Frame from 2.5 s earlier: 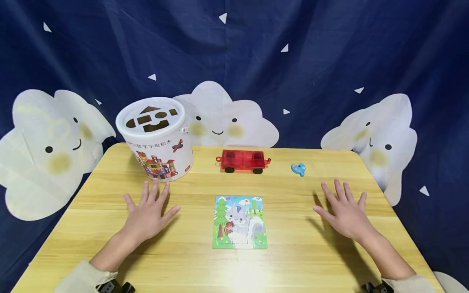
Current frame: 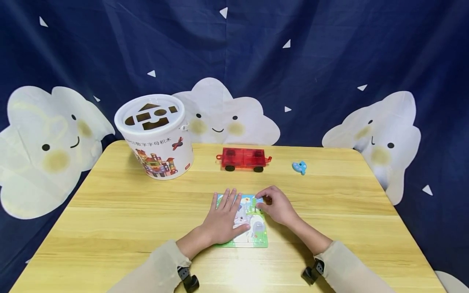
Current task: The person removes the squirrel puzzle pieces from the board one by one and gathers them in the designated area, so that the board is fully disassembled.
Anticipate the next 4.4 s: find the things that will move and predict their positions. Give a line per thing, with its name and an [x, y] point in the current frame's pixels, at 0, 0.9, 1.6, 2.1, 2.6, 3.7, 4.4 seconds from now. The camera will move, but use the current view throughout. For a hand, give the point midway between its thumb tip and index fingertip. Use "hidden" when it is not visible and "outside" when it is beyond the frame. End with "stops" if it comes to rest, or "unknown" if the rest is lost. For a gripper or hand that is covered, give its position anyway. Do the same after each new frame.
green puzzle piece with small trees: [256, 203] [256, 203] [254, 202] [262, 199] [287, 195] [313, 199] [313, 199]
right hand: [255, 203] [256, 202] [255, 198] [264, 191] [289, 188] [315, 192] [315, 191]

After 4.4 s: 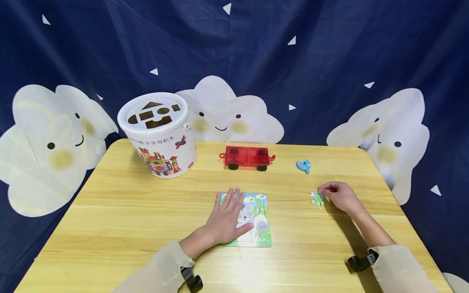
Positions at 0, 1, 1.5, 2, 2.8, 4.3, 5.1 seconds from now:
left hand: [247, 209] [237, 208] unknown
right hand: [320, 191] [286, 196] [260, 202] [251, 206] [251, 206] [251, 206] [254, 203]

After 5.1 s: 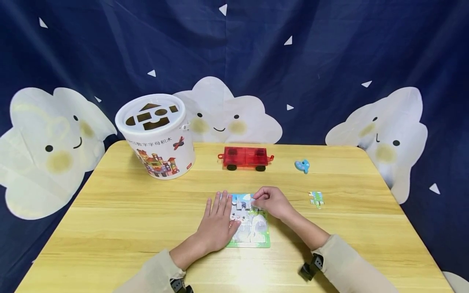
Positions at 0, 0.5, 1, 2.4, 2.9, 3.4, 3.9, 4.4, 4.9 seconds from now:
blue sky puzzle piece: [244, 201] [256, 196] [277, 191] [294, 197] stops
right hand: [252, 203] [264, 197] [286, 193] [305, 197] [292, 195] [271, 197] [247, 205] [233, 207] [232, 210]

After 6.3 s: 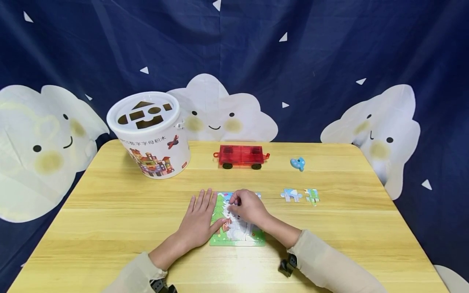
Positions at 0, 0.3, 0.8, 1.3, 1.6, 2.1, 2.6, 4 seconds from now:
right hand: [228, 208] [228, 209] [228, 209] [228, 208] [228, 208] [228, 208] [228, 207] [227, 196]

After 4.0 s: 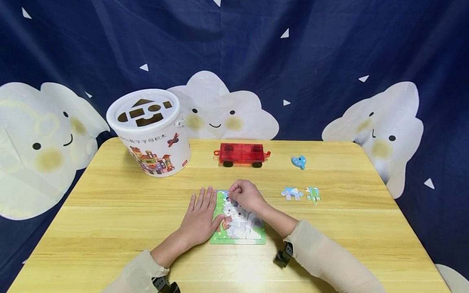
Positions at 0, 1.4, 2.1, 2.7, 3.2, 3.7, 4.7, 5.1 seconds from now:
green and blue treetop puzzle piece: [224, 199] [236, 194] [267, 190] [272, 191] stops
right hand: [228, 195] [239, 188] [271, 184] [277, 184] [269, 189] [256, 207] [256, 213] [256, 212]

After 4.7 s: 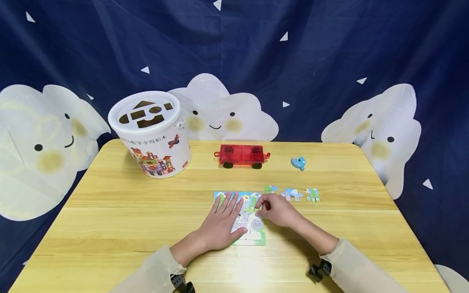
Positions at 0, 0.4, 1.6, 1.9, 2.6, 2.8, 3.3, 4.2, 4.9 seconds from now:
white squirrel tail puzzle piece: [254, 217] [253, 217] [253, 217] [254, 217] [252, 215] [254, 213] [275, 211] [319, 214] [316, 213]
right hand: [256, 214] [256, 213] [256, 212] [256, 212] [255, 208] [258, 206] [278, 206] [326, 210] [322, 207]

